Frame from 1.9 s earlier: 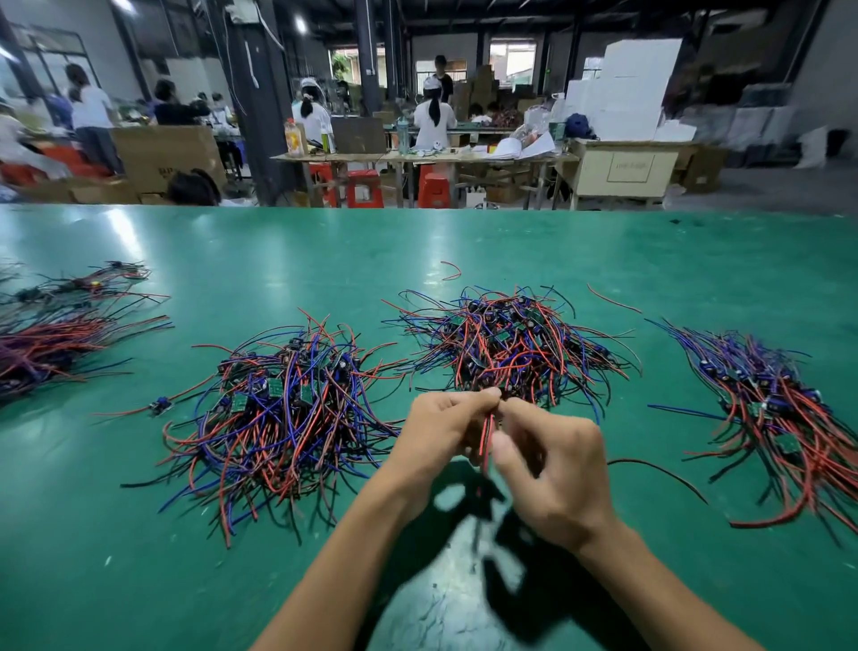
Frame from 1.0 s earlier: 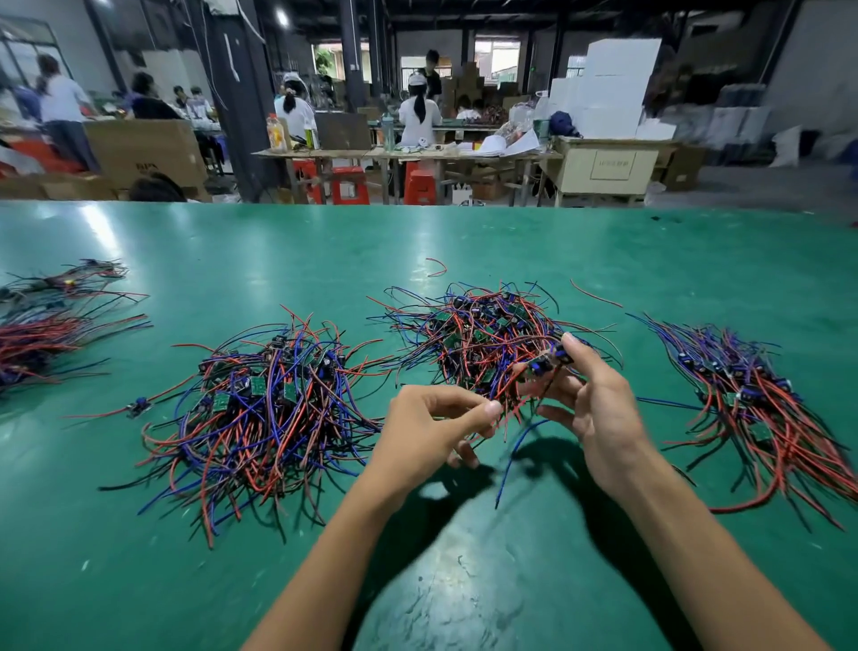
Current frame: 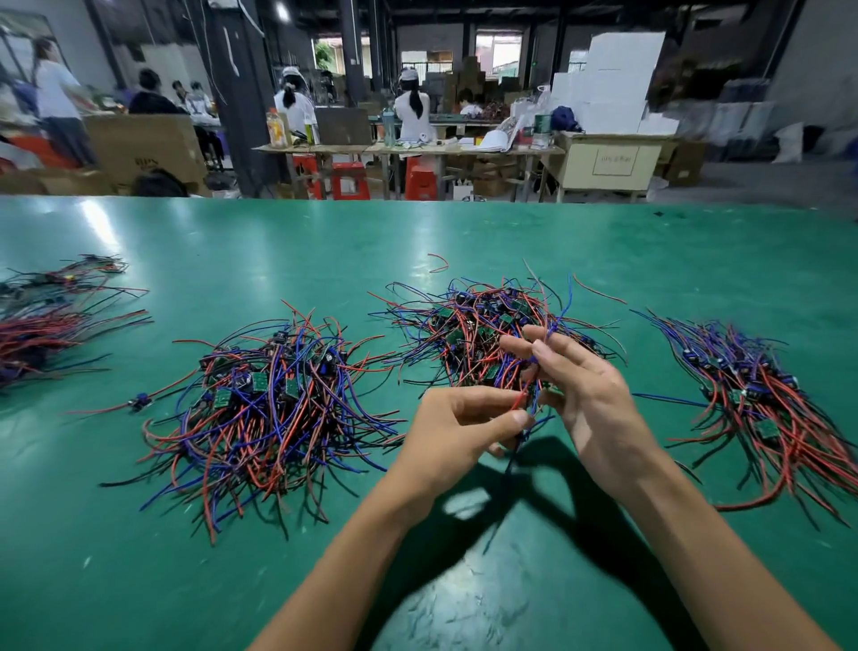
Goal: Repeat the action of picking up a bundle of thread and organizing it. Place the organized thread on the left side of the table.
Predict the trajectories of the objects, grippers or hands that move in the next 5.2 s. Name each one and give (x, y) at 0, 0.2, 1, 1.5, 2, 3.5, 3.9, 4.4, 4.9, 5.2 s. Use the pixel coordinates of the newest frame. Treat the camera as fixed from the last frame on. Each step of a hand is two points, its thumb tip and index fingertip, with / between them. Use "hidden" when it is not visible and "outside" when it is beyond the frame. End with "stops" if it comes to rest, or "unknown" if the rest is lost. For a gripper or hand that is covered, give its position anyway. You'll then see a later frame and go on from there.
small circuit module with red, black and blue wires: (534, 373) (541, 375) (507, 425) (505, 430) (503, 427) (483, 359) (523, 376) (490, 421) (511, 465) (500, 442)
left hand: (523, 419)/(526, 398) (517, 422)/(528, 408) (505, 403)/(522, 407) (504, 411)/(513, 413) (501, 405)/(514, 403) (467, 354)/(470, 364) (469, 352)/(485, 363) (491, 401)/(505, 404) (528, 442)/(532, 452) (514, 421)/(524, 431)
right hand: (538, 343)/(519, 334) (550, 336)/(528, 330) (498, 372)/(481, 378) (495, 380)/(491, 389) (496, 381)/(471, 392) (509, 356)/(499, 382) (521, 347)/(521, 383) (496, 373)/(475, 372) (549, 367)/(526, 370) (533, 349)/(497, 370)

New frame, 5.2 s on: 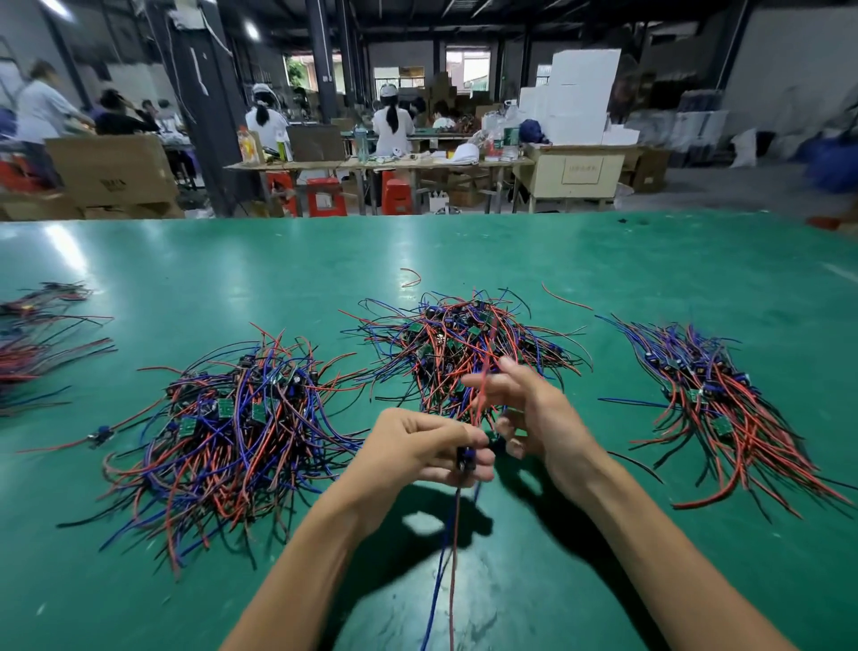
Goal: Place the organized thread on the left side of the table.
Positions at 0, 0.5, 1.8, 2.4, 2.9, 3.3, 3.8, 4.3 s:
small circuit module with red, black and blue wires: (466, 456) (502, 388) (487, 377) (671, 362) hidden hidden hidden hidden
small circuit module with red, black and blue wires: hidden hidden hidden hidden (528, 383) (515, 367) (455, 413) (457, 396)
left hand: (478, 434)/(489, 444) (449, 430)/(457, 439) (424, 391)/(428, 398) (400, 383)/(415, 382) (426, 405)/(444, 402) (432, 394)/(451, 394) (441, 394)/(460, 396) (472, 446)/(475, 419)
right hand: (496, 361)/(462, 384) (523, 352)/(500, 360) (502, 356)/(500, 374) (704, 354)/(679, 358) (528, 380)/(525, 381) (521, 354)/(520, 368) (480, 362)/(451, 429) (478, 370)/(455, 366)

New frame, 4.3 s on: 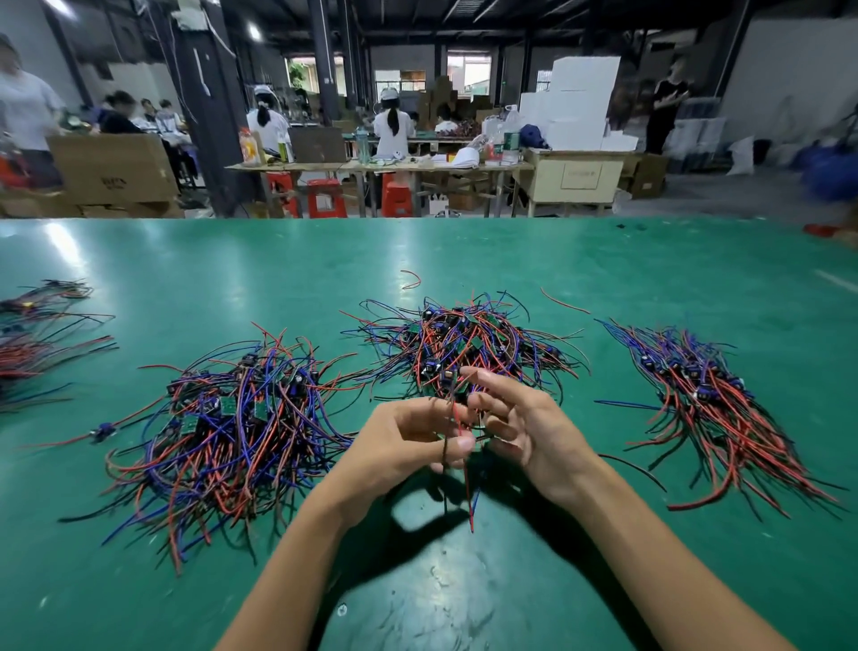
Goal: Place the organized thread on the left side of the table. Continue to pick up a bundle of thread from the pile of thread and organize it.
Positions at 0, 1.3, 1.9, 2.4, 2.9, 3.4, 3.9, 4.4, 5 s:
small circuit module with red, black and blue wires: (457, 396) (489, 409) (260, 369) hidden hidden hidden hidden hidden hidden
small circuit module with red, black and blue wires: (482, 445) (482, 445) (482, 445) (482, 445) (480, 444) (445, 374) (448, 380) (399, 357) (455, 396)
small circuit module with red, black and blue wires: hidden hidden hidden hidden (482, 411) (509, 364) (525, 360) (523, 381) hidden
left hand: (472, 446)/(475, 420) (459, 422)/(477, 417) (266, 390)/(254, 363) (330, 427)/(336, 392) (461, 419)/(461, 400) (443, 371)/(460, 383) (444, 380)/(469, 393) (395, 356)/(421, 353) (444, 396)/(460, 383)
right hand: (478, 370)/(456, 367) (520, 347)/(496, 344) (503, 368)/(487, 375) (490, 398)/(494, 402) (476, 398)/(481, 411) (515, 353)/(502, 356) (527, 341)/(517, 347) (522, 363)/(529, 369) (491, 362)/(468, 366)

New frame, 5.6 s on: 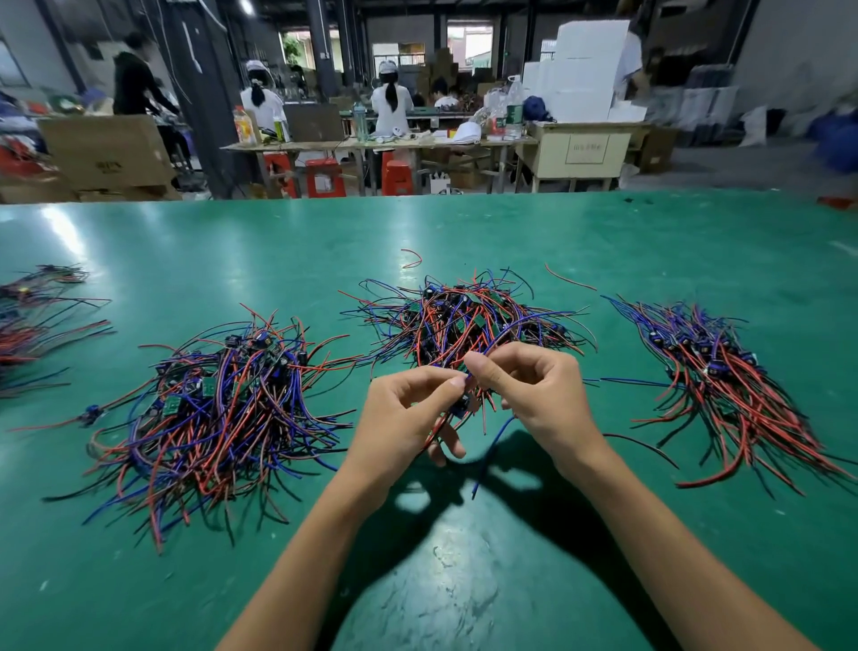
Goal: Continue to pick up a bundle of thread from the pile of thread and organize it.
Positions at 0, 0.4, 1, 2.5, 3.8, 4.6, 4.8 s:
small circuit module with red, black and blue wires: (460, 400) (454, 402) (475, 417) (449, 347) (468, 408) (461, 421) (461, 429)
left hand: (463, 379)/(476, 384) (462, 378)/(475, 384) (483, 392)/(494, 406) (433, 349)/(450, 350) (475, 378)/(488, 383) (465, 393)/(481, 406) (478, 399)/(492, 415)
right hand: (468, 352)/(474, 372) (472, 350)/(452, 360) (526, 340)/(501, 336) (479, 341)/(470, 351) (462, 367)/(462, 380) (463, 379)/(443, 381) (479, 366)/(461, 373)

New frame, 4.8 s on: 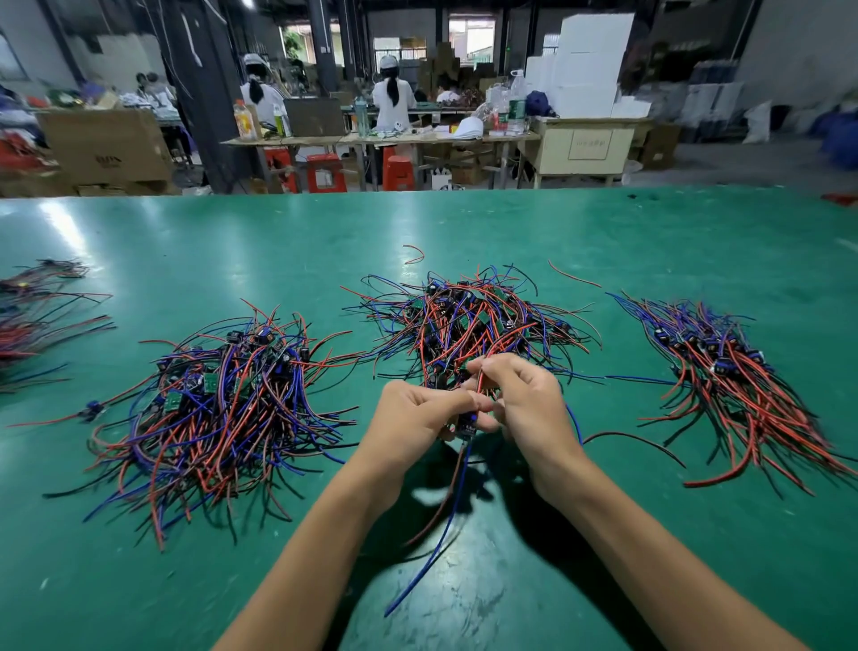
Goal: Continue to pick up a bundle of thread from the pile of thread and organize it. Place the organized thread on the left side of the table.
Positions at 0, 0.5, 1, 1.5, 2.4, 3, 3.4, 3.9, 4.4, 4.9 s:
small circuit module with red, black and blue wires: (465, 427) (465, 454) (453, 419) (480, 375) (466, 353) hidden hidden hidden hidden hidden
small circuit module with red, black and blue wires: hidden hidden hidden hidden hidden hidden (576, 330) (520, 323) (435, 414) (378, 317)
left hand: (483, 397)/(498, 412) (490, 429)/(498, 451) (464, 390)/(484, 396) (460, 397)/(470, 388) (432, 370)/(443, 340) (413, 368)/(417, 343) (420, 379)/(430, 361) (429, 364)/(449, 360) (395, 344)/(426, 358) (386, 329)/(413, 343)
right hand: (484, 363)/(465, 370) (527, 360)/(523, 358) (486, 346)/(459, 346) (524, 327)/(515, 325) (501, 341)/(496, 331) unknown

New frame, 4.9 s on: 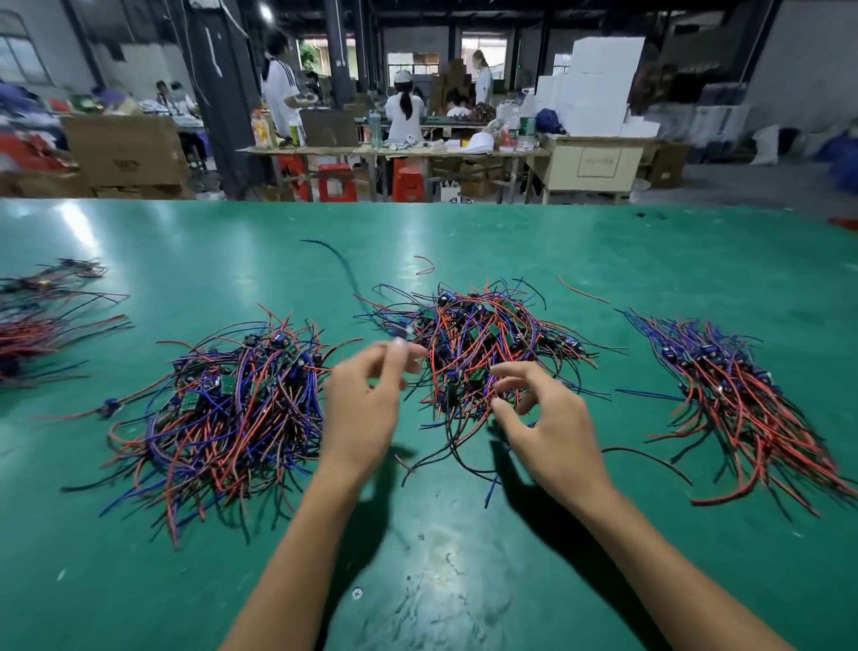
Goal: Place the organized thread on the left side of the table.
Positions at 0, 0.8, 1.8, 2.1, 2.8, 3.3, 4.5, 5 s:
small circuit module with red, black and blue wires: hidden (462, 417) (487, 402) (331, 326) hidden hidden hidden hidden
small circuit module with red, black and blue wires: hidden hidden hidden hidden (496, 394) (513, 384) (556, 351) (511, 392)
left hand: (401, 338)/(426, 353) (365, 360)/(389, 344) (483, 406)/(492, 417) (336, 336)/(333, 344) (464, 397)/(476, 376) (476, 390)/(483, 382) (407, 349)/(410, 334) (503, 432)/(502, 408)
right hand: (494, 398)/(492, 371) (435, 413)/(450, 416) (502, 368)/(482, 374) (515, 374)/(514, 358) (503, 398)/(506, 403) (521, 362)/(504, 423) (565, 346)/(543, 333) (512, 374)/(491, 366)

